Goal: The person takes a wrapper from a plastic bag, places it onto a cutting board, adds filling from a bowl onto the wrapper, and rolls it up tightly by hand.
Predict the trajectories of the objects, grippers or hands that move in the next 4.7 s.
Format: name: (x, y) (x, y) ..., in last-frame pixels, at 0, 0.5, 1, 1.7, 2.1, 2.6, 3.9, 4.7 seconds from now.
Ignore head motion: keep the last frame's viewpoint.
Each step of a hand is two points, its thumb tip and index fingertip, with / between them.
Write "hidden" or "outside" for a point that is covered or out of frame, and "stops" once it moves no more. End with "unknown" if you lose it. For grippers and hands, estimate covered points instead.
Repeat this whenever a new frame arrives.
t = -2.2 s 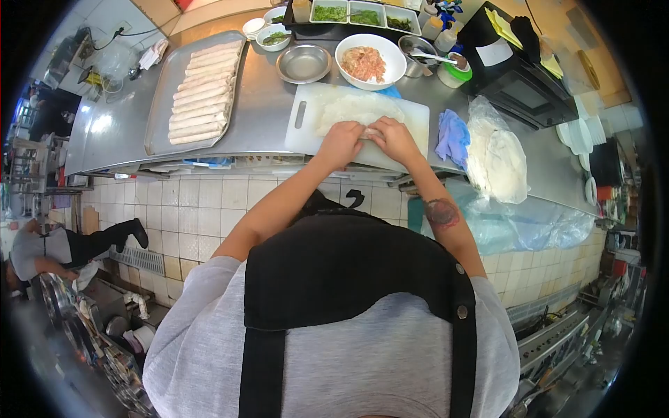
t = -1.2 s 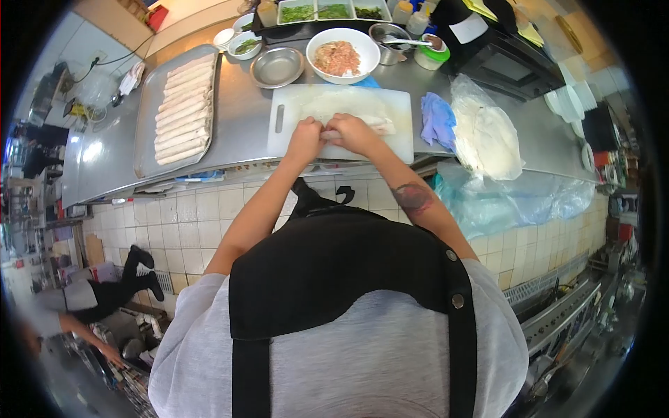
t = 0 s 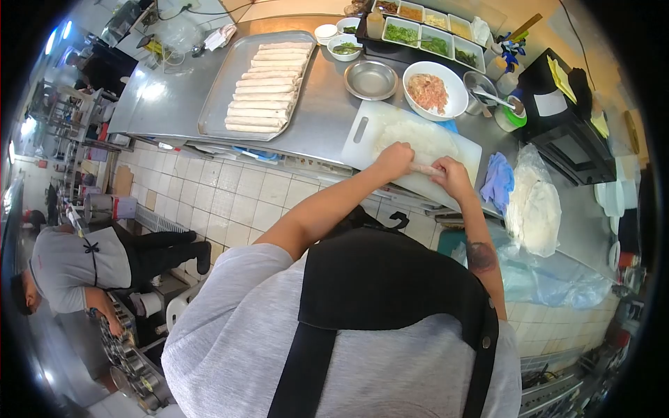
filled spring roll: (416, 166) (417, 167) (418, 168) (420, 159) (423, 161) (422, 161) (424, 152) (424, 145)
left hand: (406, 173)/(408, 163) (405, 172)/(408, 163) (391, 167)/(393, 159) (389, 150)/(391, 147) (414, 163)/(418, 160) (391, 157)/(398, 149) (390, 144)/(395, 138) (391, 140)/(392, 136)
right hand: (433, 180)/(436, 168) (420, 177)/(423, 166) (445, 181)/(447, 173) (445, 165)/(444, 160) (428, 171)/(428, 161) (446, 174)/(447, 163) (449, 166)/(449, 157) (450, 158)/(451, 150)

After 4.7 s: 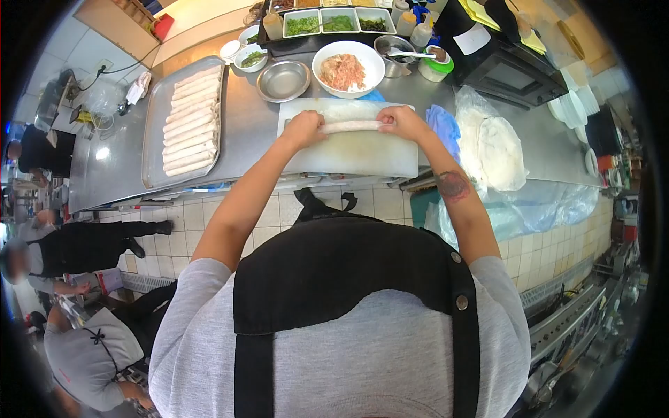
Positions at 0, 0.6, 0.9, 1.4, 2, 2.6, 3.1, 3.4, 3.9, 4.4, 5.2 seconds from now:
filled spring roll: (352, 125) (351, 120) (347, 119) (347, 113) (346, 110) (351, 125) (350, 118) (350, 115) (351, 134) (343, 141) (362, 130)
left hand: (318, 132)/(318, 128) (315, 122)/(317, 120) (316, 123)/(317, 119) (314, 113)/(315, 113) (319, 117)/(317, 113) (328, 137)/(333, 127) (346, 136)/(341, 105) (341, 127)/(343, 104) (338, 141)/(345, 130) (351, 155)/(347, 139) (377, 127)/(375, 124)
right hand: (383, 129)/(381, 120) (382, 117)/(379, 111) (380, 120)/(377, 115) (375, 111)/(373, 109) (372, 117)/(366, 108) (373, 130)/(367, 122) (356, 130)/(357, 104) (360, 126)/(357, 107) (365, 140)/(357, 129) (370, 152)/(367, 141) (359, 121)/(360, 107)

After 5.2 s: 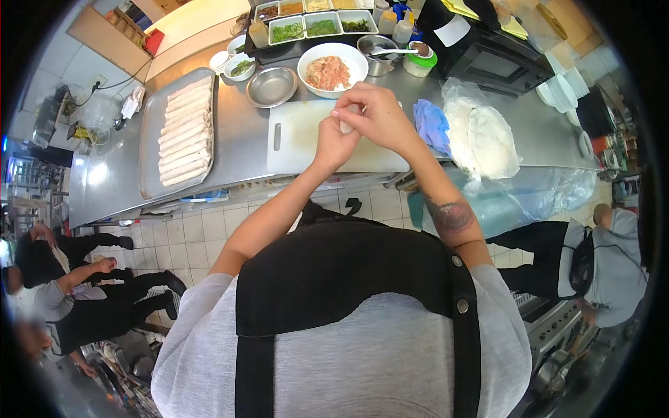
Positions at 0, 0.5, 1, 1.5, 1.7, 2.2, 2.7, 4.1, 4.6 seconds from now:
filled spring roll: (346, 125) (341, 130) (341, 135) (346, 135) (344, 132) (327, 128) (349, 120) (318, 133) (202, 117)
left hand: (361, 122)/(360, 120) (358, 129)/(359, 123) (359, 132)/(360, 129) (364, 140)/(360, 138) (363, 137)/(356, 135) (274, 98)/(293, 101) (359, 152)/(355, 150) (338, 126)/(332, 134) (157, 121)/(163, 115)
right hand: (341, 115)/(342, 102) (346, 126)/(342, 119) (351, 130)/(344, 124) (345, 133)/(352, 124) (342, 133)/(348, 124) (350, 162)/(343, 135) (358, 122)/(349, 102) (331, 127)/(327, 111) (210, 133)/(212, 120)

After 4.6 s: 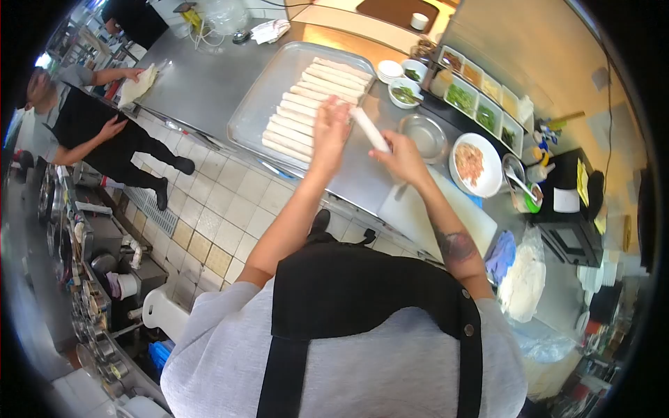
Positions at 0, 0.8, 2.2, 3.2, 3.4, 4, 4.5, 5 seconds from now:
filled spring roll: (371, 131) (331, 95) hidden hidden hidden hidden hidden hidden
round white wrapper: (527, 287) hidden (529, 290) (489, 219) (462, 217) (435, 222) (432, 226) (428, 222)
left hand: (341, 103)/(339, 95) (193, 184)/(198, 185) (374, 167)/(370, 151) (472, 214)/(474, 208) (430, 228)/(440, 227) (400, 219)/(407, 221) (402, 217)/(407, 220) (399, 212)/(404, 214)
right hand: (370, 154)/(377, 140) (322, 95)/(322, 87) (519, 283)/(523, 282) (522, 242)/(522, 233) (474, 254)/(474, 251) (459, 256)/(469, 250) (450, 269)/(455, 263) (441, 185)/(441, 185)

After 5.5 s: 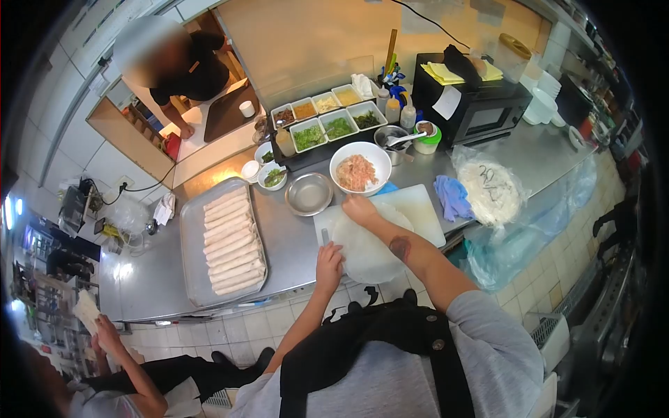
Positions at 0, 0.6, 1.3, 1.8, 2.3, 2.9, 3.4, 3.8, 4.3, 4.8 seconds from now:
left hand: (338, 262)/(341, 260) (337, 252)/(342, 249) (336, 254)/(335, 250) (334, 257)/(337, 248) (335, 257)/(337, 248) (320, 297)/(315, 288) (309, 316)/(304, 310) (298, 311)/(294, 307) (307, 315)/(305, 309) (297, 319)/(293, 316)
right hand: (350, 206)/(350, 205) (389, 236)/(389, 235) (347, 208)/(349, 208) (338, 203)/(338, 203) (390, 238)/(389, 237) (358, 173)/(359, 167) (362, 182)/(362, 175) (354, 168)/(354, 170) stops

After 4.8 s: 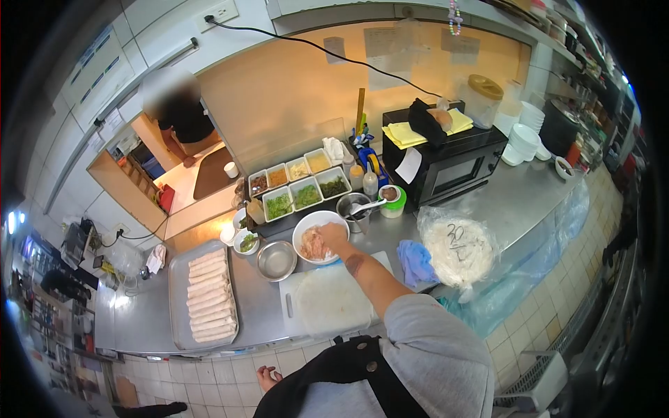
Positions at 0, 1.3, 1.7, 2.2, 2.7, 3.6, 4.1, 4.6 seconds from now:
left hand: (266, 370)/(264, 367) (274, 372)/(271, 370) (274, 373)/(269, 371) (270, 369)/(272, 369) (281, 374)/(278, 373) (304, 382)/(300, 379) (314, 388)/(309, 385) (313, 385)/(307, 379)
right hand: (320, 234)/(325, 236) (325, 250)/(326, 241) (327, 252)/(324, 241) (328, 252)/(326, 235) (324, 251)/(324, 238) (332, 254)/(329, 242) (318, 251)/(317, 247) (319, 257)/(316, 259)

